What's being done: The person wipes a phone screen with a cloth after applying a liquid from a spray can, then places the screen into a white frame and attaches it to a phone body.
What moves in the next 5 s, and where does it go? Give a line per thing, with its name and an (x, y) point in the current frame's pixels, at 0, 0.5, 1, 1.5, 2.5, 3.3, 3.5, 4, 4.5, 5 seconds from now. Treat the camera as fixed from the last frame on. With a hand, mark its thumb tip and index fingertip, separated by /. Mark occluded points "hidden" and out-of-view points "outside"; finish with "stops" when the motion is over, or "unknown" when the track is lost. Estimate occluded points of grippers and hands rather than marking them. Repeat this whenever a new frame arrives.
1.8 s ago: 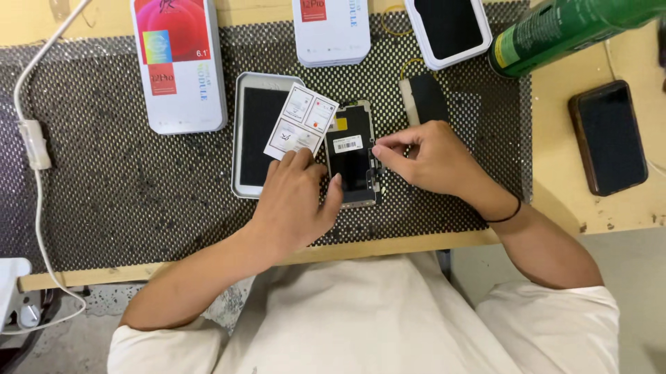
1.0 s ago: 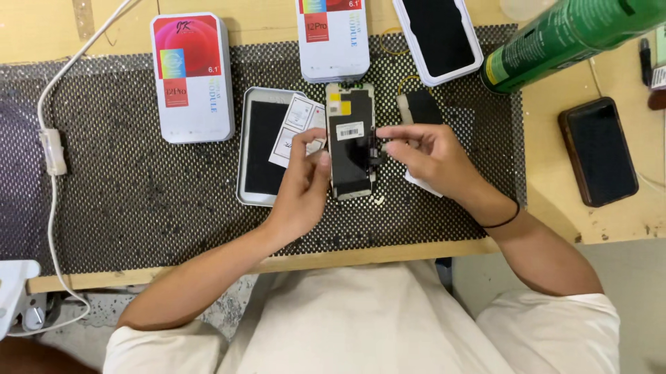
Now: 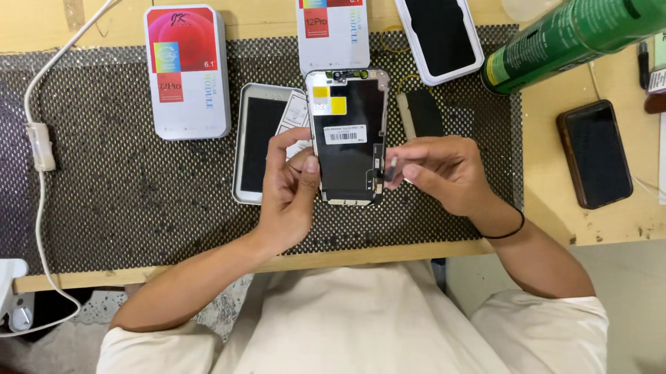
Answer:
phone screen panel: (348, 137) (360, 145) (361, 144) (343, 129) (350, 133) (346, 132) (348, 133) (349, 134) (344, 126) (344, 128)
left hand: (306, 165)/(305, 140) (322, 170)/(324, 145) (320, 172)/(323, 146) (307, 158)/(306, 133) (318, 160)/(315, 133) (313, 157)/(312, 129) (317, 158)/(316, 130) (318, 157)/(319, 131) (315, 154)/(313, 124) (320, 159)/(314, 128)
right hand: (404, 171)/(391, 154) (382, 176)/(385, 151) (381, 176)/(385, 155) (390, 186)/(381, 132) (379, 173)/(376, 147) (385, 167)/(378, 143) (381, 164)/(378, 144) (378, 163)/(377, 145) (370, 166)/(382, 116) (384, 148)/(382, 122)

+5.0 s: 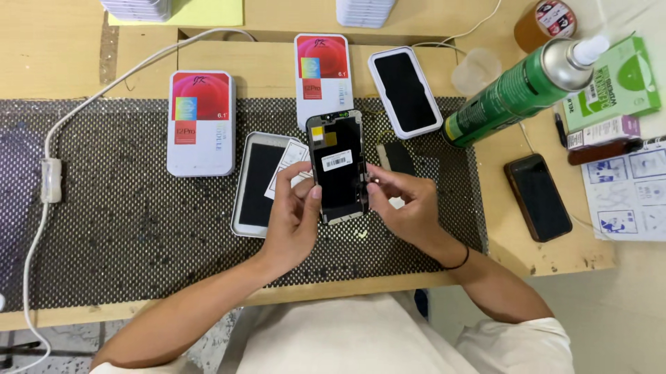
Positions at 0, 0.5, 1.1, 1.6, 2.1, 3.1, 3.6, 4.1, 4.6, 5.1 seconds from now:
phone screen panel: (338, 167) (337, 162) (341, 169) (343, 171) (341, 169) (344, 173) (344, 172) (347, 165) (363, 152) (383, 128)
white printed instruction card: (291, 162) (291, 162) (291, 162) (291, 162) (291, 162) (291, 162) (291, 162) (291, 162) (301, 170) (321, 180)
left hand: (319, 191)/(316, 166) (312, 187)/(309, 165) (320, 191)/(316, 166) (323, 191)/(322, 167) (313, 189)/(315, 164) (320, 186)/(323, 165) (319, 189)/(320, 168) (318, 186)/(321, 157) (298, 171)/(283, 159) (330, 213)/(320, 187)
right hand: (370, 186)/(369, 164) (373, 183)/(370, 168) (369, 197)/(370, 177) (366, 195)/(369, 181) (372, 194)/(367, 177) (369, 195)/(363, 172) (369, 193)/(363, 167) (373, 188)/(367, 163) (388, 172)/(383, 152) (403, 146)/(399, 122)

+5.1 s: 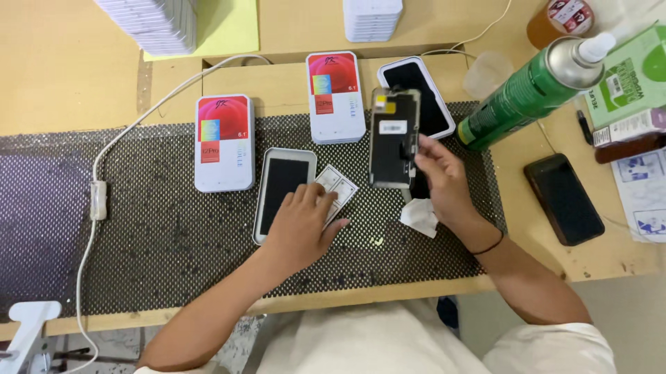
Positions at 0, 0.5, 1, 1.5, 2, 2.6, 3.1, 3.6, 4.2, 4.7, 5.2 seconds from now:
phone screen panel: (393, 138) (388, 127) (412, 120) (423, 115) (415, 146) (369, 172) (395, 200) (382, 187) (371, 198) (360, 202) (356, 202)
white plastic frame tray: (420, 93) (420, 93) (420, 93) (394, 108) (378, 198) (359, 201) stops
left hand: (345, 223)/(334, 198) (347, 223)/(338, 197) (374, 211)/(369, 205) (385, 140)/(375, 149) (354, 209)/(339, 220) (336, 192)/(343, 170) (360, 212)/(363, 207) (321, 172)/(325, 178) (331, 187)/(327, 193) (324, 194)/(326, 198) (322, 193)/(325, 197)
right hand: (413, 154)/(409, 132) (410, 142)/(406, 121) (436, 141)/(433, 120) (449, 137)/(446, 112) (444, 164)/(442, 138) (394, 197)/(379, 168) (418, 246)/(378, 175) (384, 223)/(387, 156) (353, 220)/(384, 190) (340, 226)/(369, 194) (336, 225)/(365, 194)

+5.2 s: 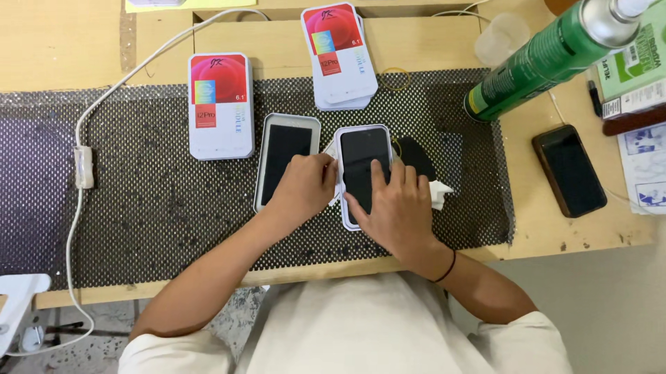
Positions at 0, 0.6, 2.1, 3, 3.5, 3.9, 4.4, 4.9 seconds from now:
crumpled white cloth: (440, 193) (440, 193) outside outside (532, 84) (365, 170) (371, 178) (355, 214)
left hand: (330, 163)/(332, 167) (337, 170)/(336, 170) (370, 175)/(353, 180) (369, 167)/(350, 175) (352, 159)/(345, 146) (357, 244)/(352, 133) stops
right hand: (347, 196)/(377, 164) (348, 199)/(374, 167) outside outside (517, 69)/(517, 80) (365, 172)/(364, 174) (386, 178)/(371, 187) (371, 211)/(357, 221)

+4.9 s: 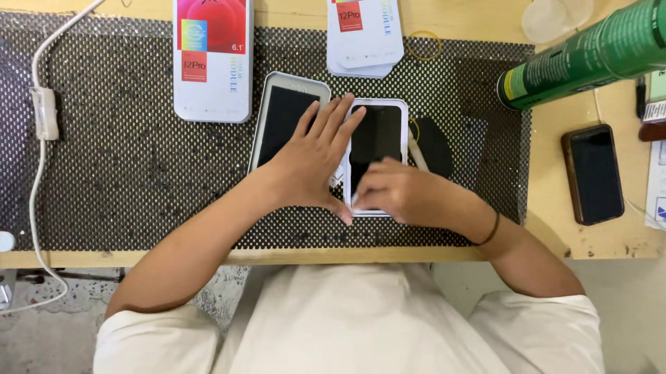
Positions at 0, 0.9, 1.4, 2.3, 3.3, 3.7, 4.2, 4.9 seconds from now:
crumpled white cloth: (357, 201) (377, 167) (363, 197) (361, 113) (364, 106) (378, 163) (390, 190) (360, 185)
left hand: (350, 228)/(361, 110) (350, 229)/(358, 113) (348, 230)/(357, 111) (353, 232)/(348, 105) stops
right hand: (375, 198)/(358, 208) (382, 166)/(375, 170) (368, 202)/(363, 201) (358, 117)/(360, 111) (366, 111)/(367, 111) (376, 168)/(382, 166) (397, 196)/(396, 192) (367, 189)/(377, 191)

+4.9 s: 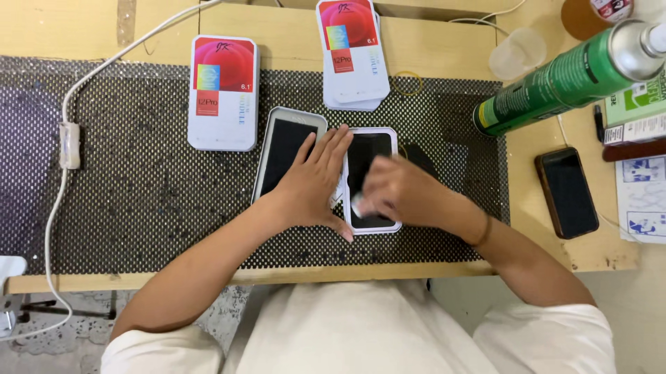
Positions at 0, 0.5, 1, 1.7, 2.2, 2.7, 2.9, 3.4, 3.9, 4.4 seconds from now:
white printed instruction card: (338, 191) (338, 191) (340, 176) (370, 173) (378, 167) (386, 165) (387, 171) (376, 179) (375, 178) (375, 172)
tin base with black foam: (287, 159) (287, 159) (287, 159) (287, 159) (287, 159) (292, 166) (291, 165) (291, 165) (301, 189) (315, 191)
crumpled white cloth: (359, 205) (379, 205) (435, 130) (442, 132) stops
left hand: (353, 248)/(348, 134) (343, 185)/(319, 154) (324, 174)/(305, 160) (355, 157)/(349, 147) (348, 145)/(339, 129) (318, 147)/(308, 110) (318, 147)/(309, 108) (318, 148)/(307, 110) (289, 127)/(298, 116) (301, 127)/(321, 120)
right hand: (365, 209)/(374, 210) (382, 211)/(377, 213) (409, 145)/(411, 127) (397, 178)/(395, 144) (391, 177)/(387, 162) (388, 187)/(402, 177) (389, 187)/(385, 182) (370, 192)/(371, 174) (356, 208)/(348, 186) (334, 245)/(308, 222)

